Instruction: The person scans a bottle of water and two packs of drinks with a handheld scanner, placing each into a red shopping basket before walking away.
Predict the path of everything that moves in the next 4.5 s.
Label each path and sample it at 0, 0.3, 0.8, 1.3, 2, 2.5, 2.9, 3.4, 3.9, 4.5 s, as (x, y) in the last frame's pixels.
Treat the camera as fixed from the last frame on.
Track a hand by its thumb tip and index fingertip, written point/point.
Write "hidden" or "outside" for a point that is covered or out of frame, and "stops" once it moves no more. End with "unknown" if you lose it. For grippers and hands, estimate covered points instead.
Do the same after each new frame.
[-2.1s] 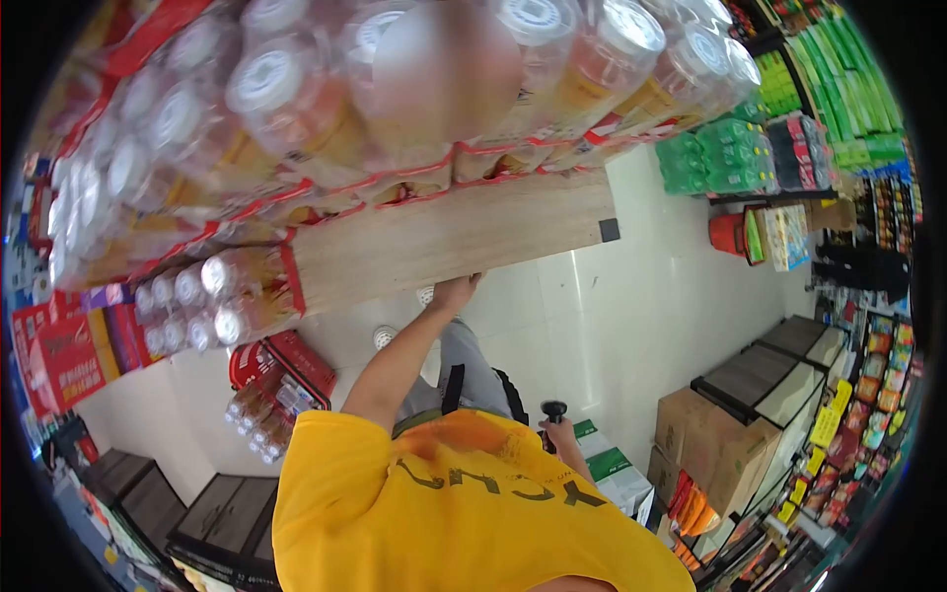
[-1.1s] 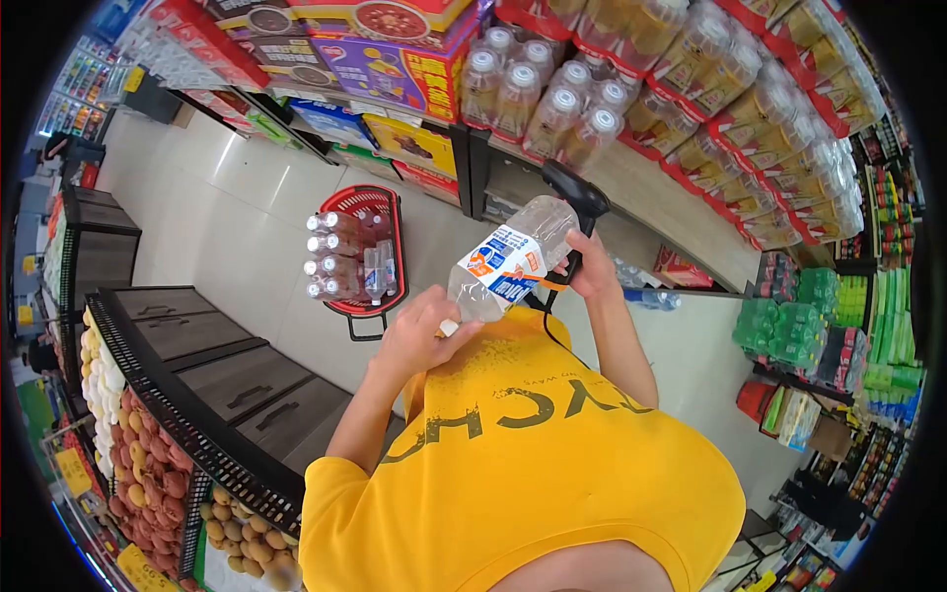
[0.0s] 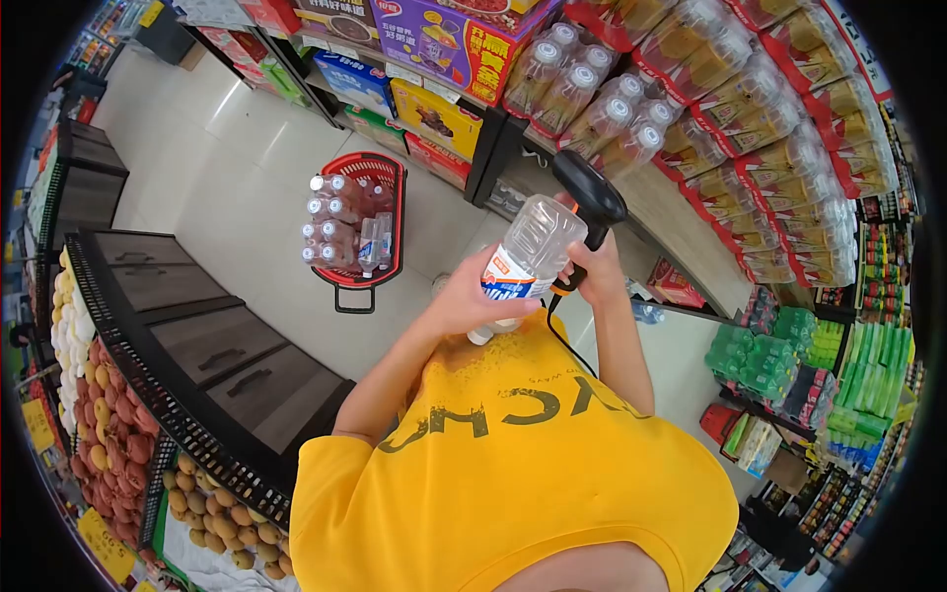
black handheld barcode scanner: (592, 200) (573, 202) (559, 189) (540, 188) (521, 258) (520, 251) (545, 244) (553, 290) (551, 313) (548, 308)
clear water bottle with blue and white label: (525, 259) (509, 287) (494, 266) (488, 268) (441, 233) (428, 233) (377, 350) (372, 237) (372, 231) (368, 228)
left hand: (532, 308)/(529, 262) (482, 276)/(527, 282) (470, 242)/(495, 248) (494, 298)/(484, 252) (417, 229)/(454, 225) (440, 255)/(420, 239) (387, 338)/(367, 348) (379, 251)/(355, 246) (375, 233)/(354, 227) (381, 242)/(360, 227)
right hand: (570, 250)/(563, 199) (560, 264)/(547, 199) (540, 233)/(531, 192) (507, 246)/(512, 192) (511, 292)/(507, 281) (512, 281)/(502, 268) (536, 267)/(531, 258) (543, 305)/(546, 303) (541, 325)/(542, 326) (540, 320)/(543, 321)

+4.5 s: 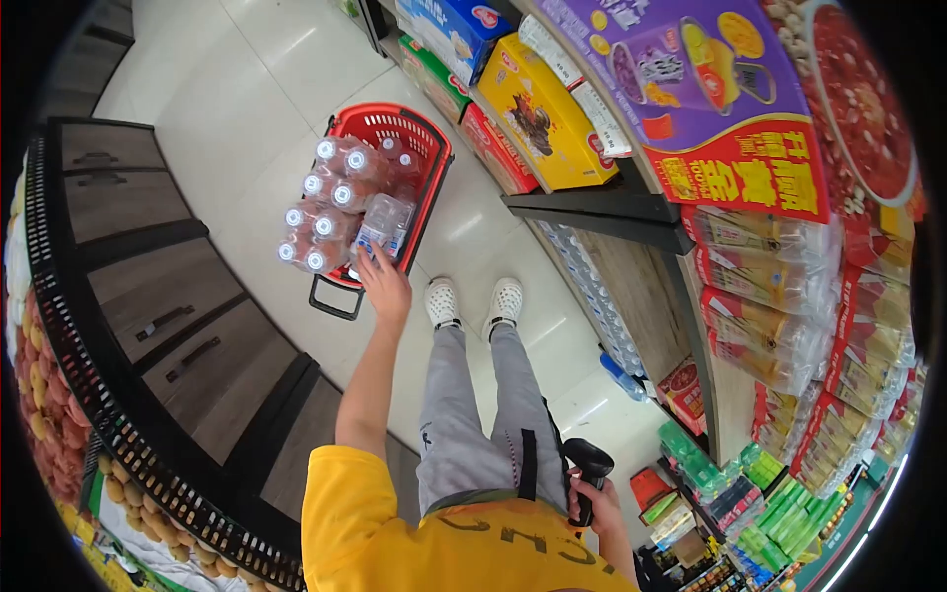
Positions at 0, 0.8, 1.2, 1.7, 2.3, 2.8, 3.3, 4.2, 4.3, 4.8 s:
black handheld barcode scanner: (587, 468) (686, 460) (809, 416) (818, 407) (789, 499) (747, 582) (814, 543) (748, 526) (740, 516) (746, 540)
red-trimmed four-pack of amber drinks: (762, 332) (762, 332) (762, 332) (775, 321) (759, 419) (739, 447) (724, 497) (702, 444) (703, 433) (705, 456)
left hand: (395, 267)/(371, 240) (412, 349)/(415, 349) (542, 372)/(536, 361) (715, 383)/(689, 371) (790, 466)/(779, 440) (812, 495)/(808, 455) (802, 522)/(804, 486) (767, 449)/(763, 440) (763, 444)/(758, 438) (734, 462)/(729, 467)
right hand: (575, 482)/(575, 477) (665, 476)/(666, 468) (803, 425)/(805, 408) (812, 418)/(814, 403) (772, 525)/(779, 505) outside/(753, 577) (792, 570)/(814, 539) (730, 549)/(751, 517) (719, 542)/(738, 516) (726, 555)/(747, 533)

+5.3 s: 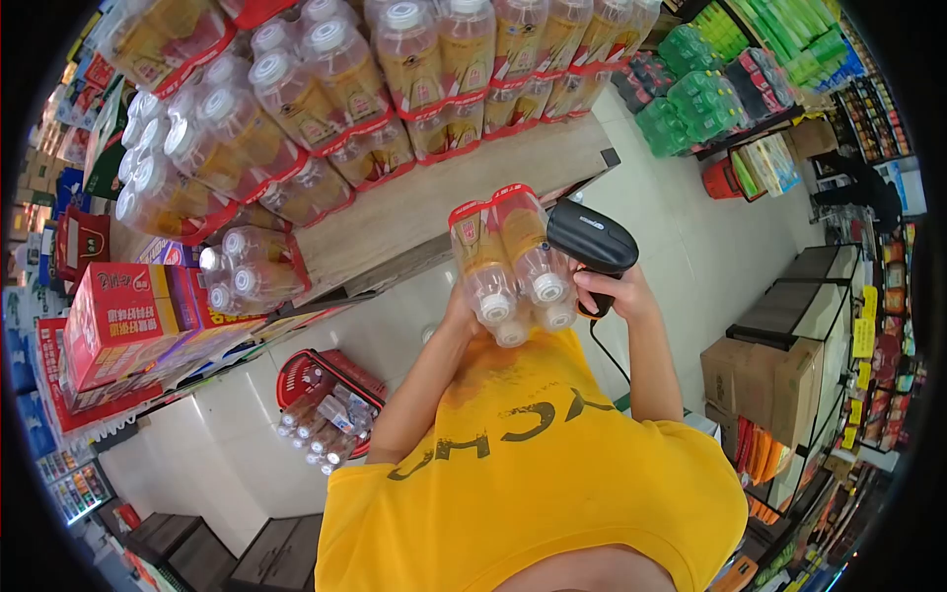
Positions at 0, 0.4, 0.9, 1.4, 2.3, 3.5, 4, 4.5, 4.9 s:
black handheld barcode scanner: (593, 244) (666, 131) (656, 83) (654, 83) (658, 172) (259, 248) (284, 229) (395, 317) (586, 227)
red-trimmed four-pack of amber drinks: (511, 263) (599, 159) (602, 123) stops
red-trimmed four-pack of amber drinks: (254, 269) (254, 269) (254, 269) (254, 269) (254, 269) (249, 271) (270, 272) (369, 261) (400, 274)
left hand: (484, 258)/(503, 259) (570, 159)/(589, 161) (562, 149)/(590, 165) (566, 157)/(589, 166) (519, 183)/(544, 198) (315, 379)/(330, 367) (293, 346)/(318, 330) (322, 256)/(366, 227) (333, 239)/(383, 205)
right hand: (580, 284)/(576, 257) (661, 155)/(654, 139) (653, 91)/(648, 90) (653, 89)/(645, 89) (645, 170)/(647, 176) (263, 260)/(257, 256) (289, 244)/(280, 245) (434, 345)/(392, 315) (598, 273)/(554, 221)

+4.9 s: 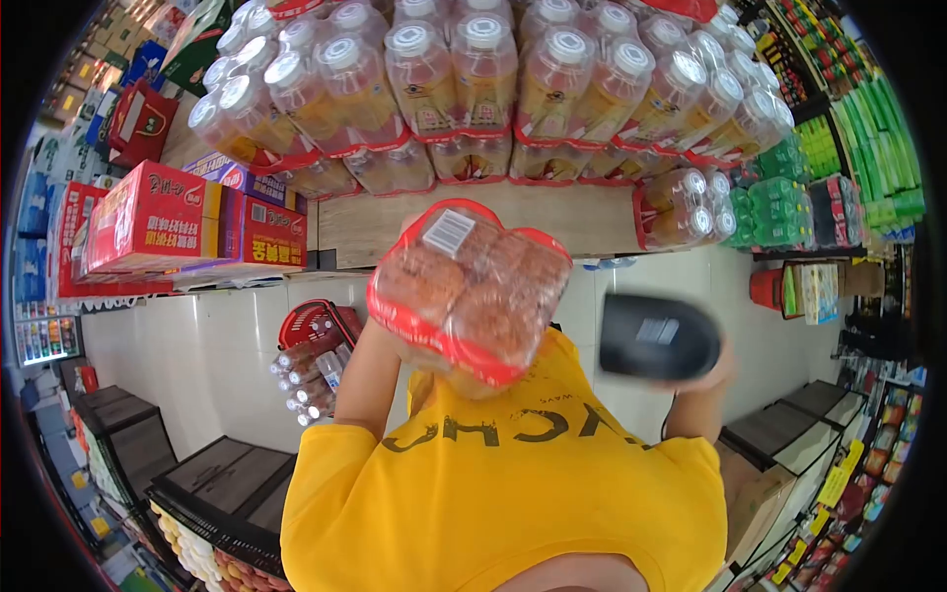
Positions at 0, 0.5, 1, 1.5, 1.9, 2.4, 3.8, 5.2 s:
black handheld barcode scanner: (658, 337) (652, 240) (698, 278) (664, 298) (697, 243) (758, 280) (608, 337) (535, 360)
red-trimmed four-pack of amber drinks: (466, 296) (536, 309) (526, 276) (591, 258) (619, 252) (618, 214) (622, 205) (622, 205)
left hand: (427, 253)/(480, 231) (510, 240)/(549, 225) (510, 203)/(553, 207) (576, 237)/(601, 252) (597, 229)/(620, 245) (591, 222)/(606, 260) (496, 278)/(502, 293) (402, 441)/(408, 443)
right hand: (651, 380)/(634, 320) (661, 290)/(646, 257) (699, 330)/(693, 254) (642, 315)/(652, 290) (683, 259)/(684, 253) (746, 269)/(741, 266) (597, 342)/(602, 345) (527, 370)/(534, 370)

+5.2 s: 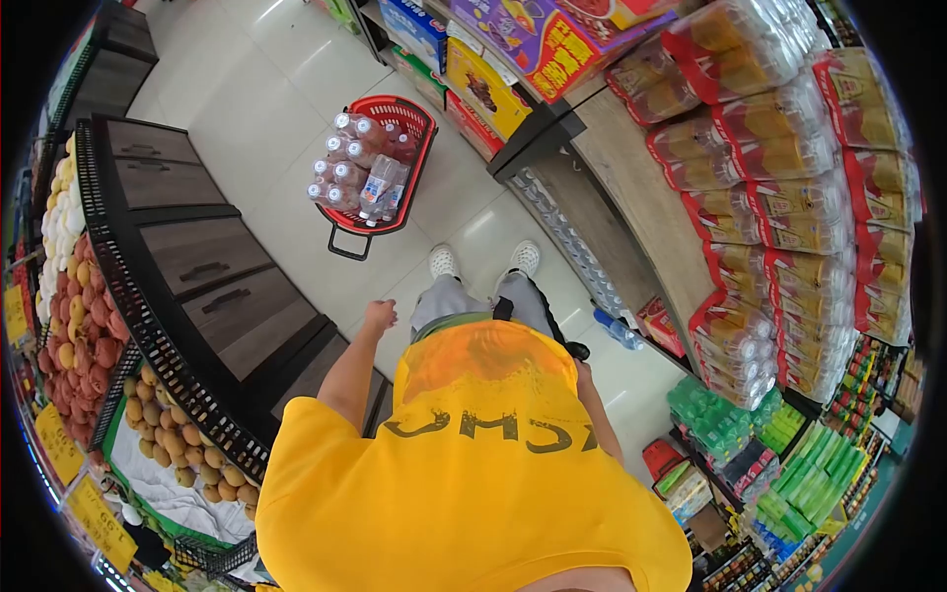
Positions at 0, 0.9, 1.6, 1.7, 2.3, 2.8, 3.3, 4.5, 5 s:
black handheld barcode scanner: (577, 352) (584, 254) (593, 248) (594, 259) (571, 293) (552, 321) (518, 128) (748, 217) (735, 208)
clear water bottle with blue and white label: (382, 188) (382, 188) (382, 188) (382, 188) (381, 188) (379, 182) (423, 150) (672, 189) (673, 218)
left hand: (394, 301)/(393, 307) (405, 253)/(408, 260) (392, 230)/(387, 237) (385, 227)/(375, 232) (383, 214)/(363, 209) (386, 212)/(388, 220) (413, 215)/(410, 226) (664, 244)/(654, 198) (691, 247)/(681, 194)
right hand: (567, 353)/(564, 357) (574, 262)/(576, 267) (585, 259)/(591, 262) (584, 269)/(590, 272) (559, 326)/(563, 333) (544, 325)/(547, 335) (500, 136)/(500, 132) (742, 238)/(724, 201) (711, 209)/(710, 195)

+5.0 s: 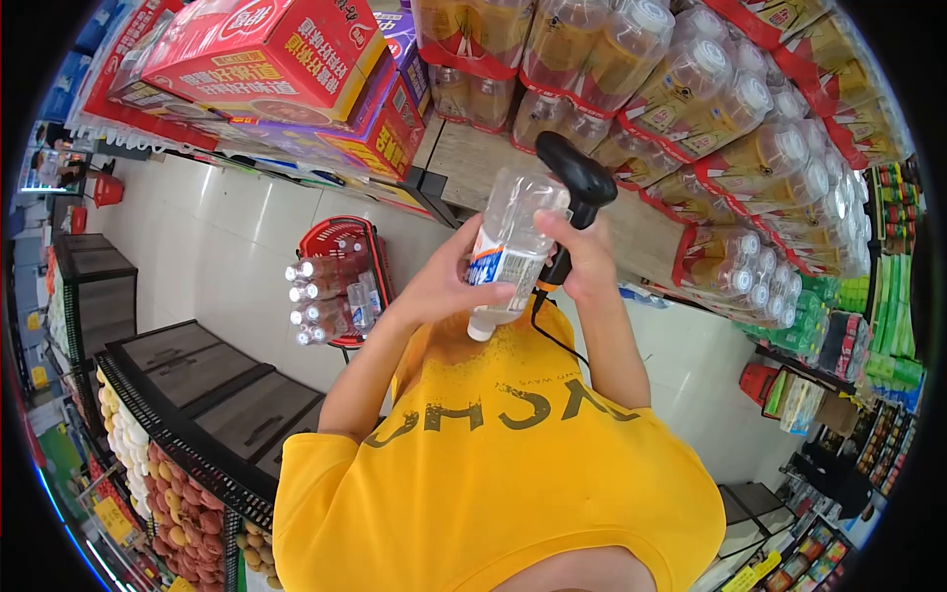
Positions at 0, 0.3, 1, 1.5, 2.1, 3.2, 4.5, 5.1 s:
black handheld barcode scanner: (577, 184) (558, 179) (548, 259) (557, 254) (584, 254) (476, 286) (610, 281) (584, 290)
clear water bottle with blue and white label: (511, 249) (493, 251) (475, 219) (479, 228) (489, 231) (400, 280) hidden hidden
left hand: (516, 287)/(505, 218) (474, 250)/(510, 236) (440, 189)/(489, 193) (438, 186)/(500, 197) (454, 187)/(518, 211) (372, 247)/(415, 261) (446, 208)/(463, 194) (448, 224)/(472, 220)
right hand: (537, 217)/(544, 189) (519, 221)/(530, 203) (531, 299)/(534, 285) (542, 289)/(541, 277) (567, 283)/(565, 271) (461, 311)/(465, 305) (601, 294)/(604, 295) (575, 302)/(578, 303)

